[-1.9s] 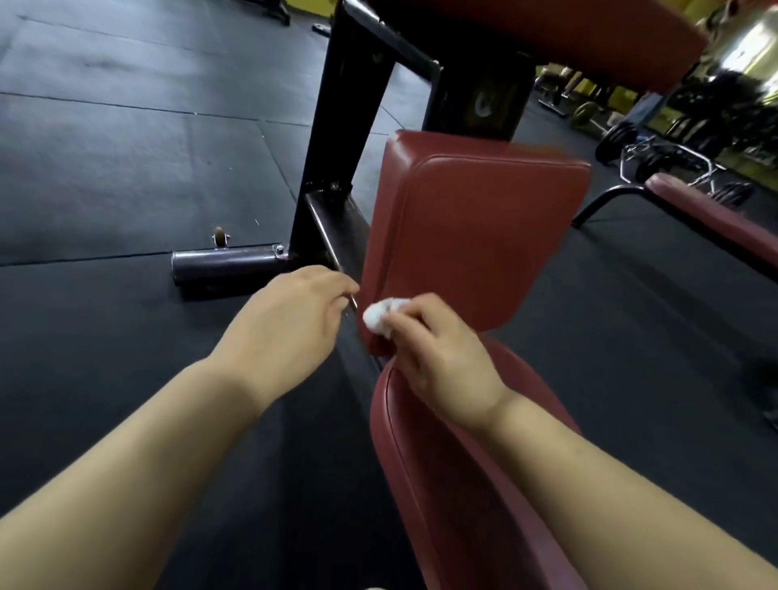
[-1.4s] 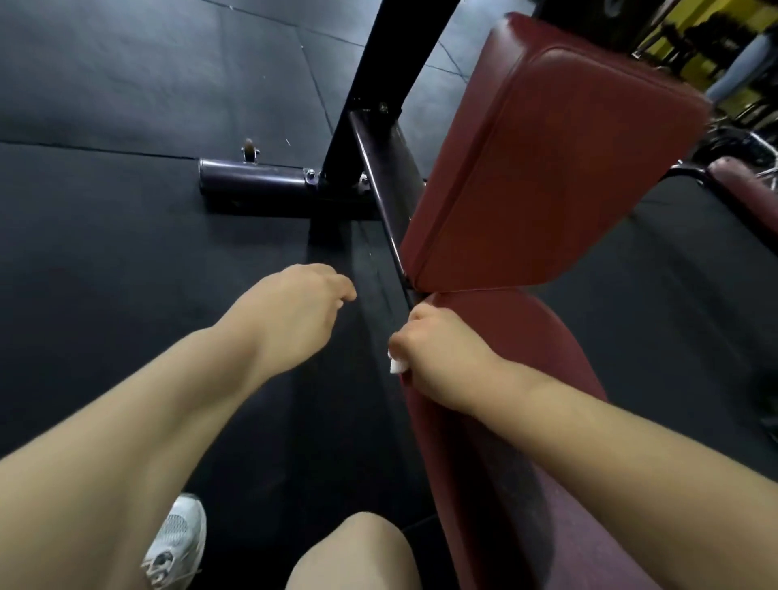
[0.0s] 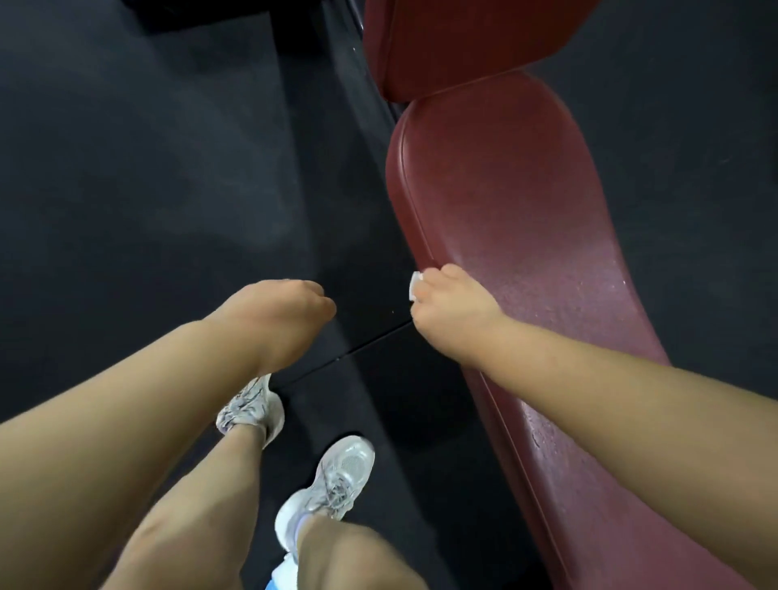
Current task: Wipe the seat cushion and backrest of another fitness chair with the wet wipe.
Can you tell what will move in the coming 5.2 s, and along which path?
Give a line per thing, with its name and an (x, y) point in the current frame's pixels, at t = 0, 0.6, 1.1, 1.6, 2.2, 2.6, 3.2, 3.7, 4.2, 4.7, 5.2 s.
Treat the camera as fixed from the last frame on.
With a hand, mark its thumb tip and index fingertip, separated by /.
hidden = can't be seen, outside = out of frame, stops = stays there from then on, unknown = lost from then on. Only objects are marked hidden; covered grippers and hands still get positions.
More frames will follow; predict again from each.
white wet wipe: (415, 286) (444, 357) (513, 514) (538, 545) (523, 518) outside outside outside outside outside outside
left hand: (292, 314)/(320, 317) (295, 346)/(323, 358) (407, 398)/(431, 416) (530, 414)/(575, 446) (566, 443)/(565, 475) (619, 566)/(621, 579) outside outside outside outside outside
right hand: (466, 343)/(454, 336) (476, 427)/(472, 417) (524, 549)/(515, 509) (539, 555)/(550, 565) (527, 541)/(541, 544) outside outside outside outside outside outside

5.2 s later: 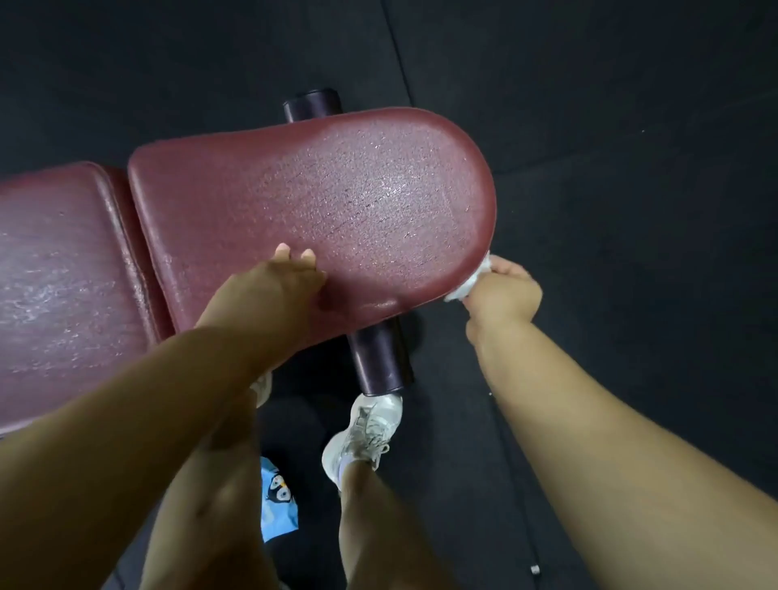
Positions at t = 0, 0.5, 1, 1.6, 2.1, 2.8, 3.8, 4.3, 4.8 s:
white wet wipe: (469, 281) (494, 177) (406, 112) (341, 117) (172, 145) (71, 159) (24, 179) outside outside
left hand: (339, 302)/(325, 288) (308, 208)/(354, 181) (284, 194)/(355, 165) (204, 245)/(226, 191) (49, 266)/(97, 242) outside outside outside outside
right hand: (477, 262)/(479, 251) (495, 174)/(480, 172) (424, 99)/(411, 114) (347, 108)/(342, 126) (173, 135)/(189, 149) (32, 158)/(79, 156) (14, 163)/(48, 174) outside outside

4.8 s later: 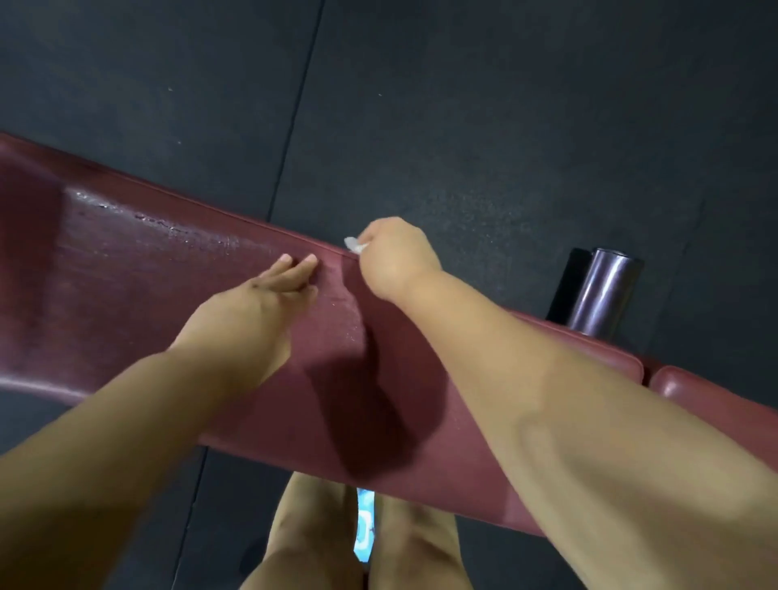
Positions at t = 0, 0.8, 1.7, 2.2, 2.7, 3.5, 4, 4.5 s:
white wet wipe: (355, 244) (198, 192) (20, 124) outside outside hidden hidden hidden
left hand: (279, 312)/(329, 276) (132, 286)/(186, 247) outside outside outside unknown
right hand: (358, 239)/(369, 249) (193, 180)/(213, 193) (10, 115)/(29, 131) outside outside unknown

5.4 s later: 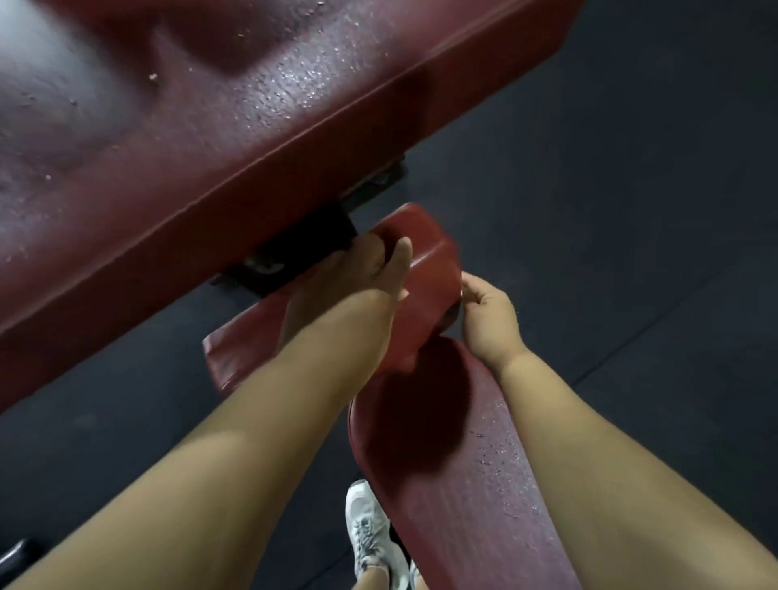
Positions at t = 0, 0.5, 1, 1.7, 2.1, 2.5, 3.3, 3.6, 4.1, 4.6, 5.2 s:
white wet wipe: hidden hidden (451, 354) (309, 452) (205, 364) (251, 358) (309, 383) (294, 410) (287, 391) (426, 263) (453, 288)
right hand: (459, 310)/(436, 275) (459, 317)/(437, 286) (468, 368)/(446, 352) (313, 459)/(305, 442) (229, 396)/(210, 374) (274, 384)/(275, 368) (325, 395)/(340, 380) (314, 416)/(312, 416) (261, 403)/(278, 365) (423, 269)/(435, 255) (460, 283)/(459, 285)

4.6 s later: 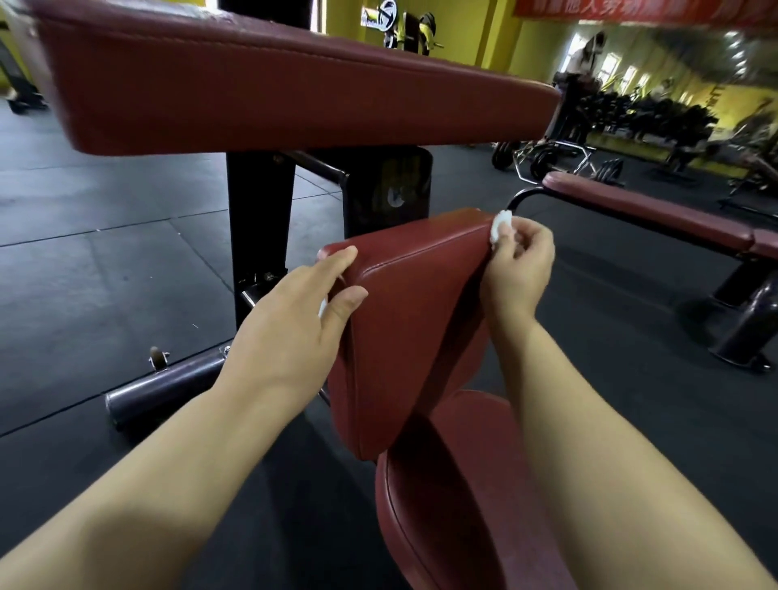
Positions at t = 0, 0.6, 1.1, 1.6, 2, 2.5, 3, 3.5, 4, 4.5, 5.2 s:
white wet wipe: (501, 226) (505, 277) (472, 306) (407, 378) (444, 376) (486, 355) (389, 451) (437, 403) (450, 280) outside (439, 39)
left hand: (364, 284)/(357, 236) (360, 292)/(349, 229) (366, 310)/(334, 234) (366, 326)/(320, 281) (363, 325)/(324, 347) (364, 354)/(329, 379) (363, 355)/(328, 379) (304, 364)/(280, 381) (163, 242)/(106, 252) outside outside/(37, 2)
right hand: (503, 225)/(505, 223) (514, 266)/(509, 274) (474, 312)/(467, 309) (413, 385)/(405, 378) (455, 366)/(451, 377) (490, 358)/(488, 355) (402, 444)/(397, 447) (432, 396)/(425, 401) (440, 259)/(451, 275) outside (453, 47)/(440, 52)

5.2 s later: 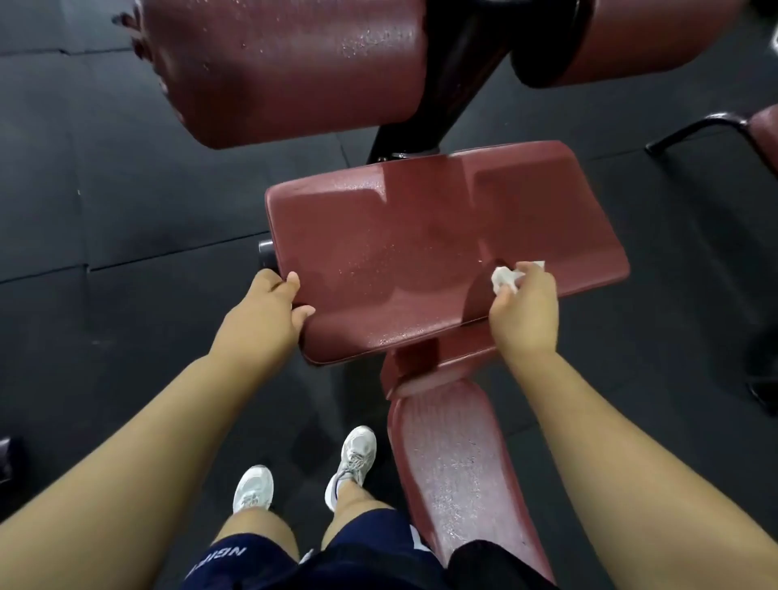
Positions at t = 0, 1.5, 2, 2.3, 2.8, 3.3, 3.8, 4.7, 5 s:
white wet wipe: (507, 279) (524, 268) (489, 246) (603, 198) (579, 157) (561, 136) (548, 158) (553, 255) (376, 308)
left hand: (309, 298)/(292, 268) (490, 287)/(485, 275) (457, 228)/(441, 193) (452, 226)/(437, 197) (448, 226)/(434, 197) (414, 216)/(402, 203) (388, 224)/(379, 223) (331, 262)/(360, 236) (295, 270)/(323, 243)
right hand: (510, 292)/(499, 292) (524, 284)/(515, 286) (497, 265)/(485, 267) (608, 206)/(596, 203) (593, 163)/(578, 169) (551, 149)/(534, 154) (539, 173)/(521, 180) (549, 261)/(541, 269) (393, 331)/(388, 326)

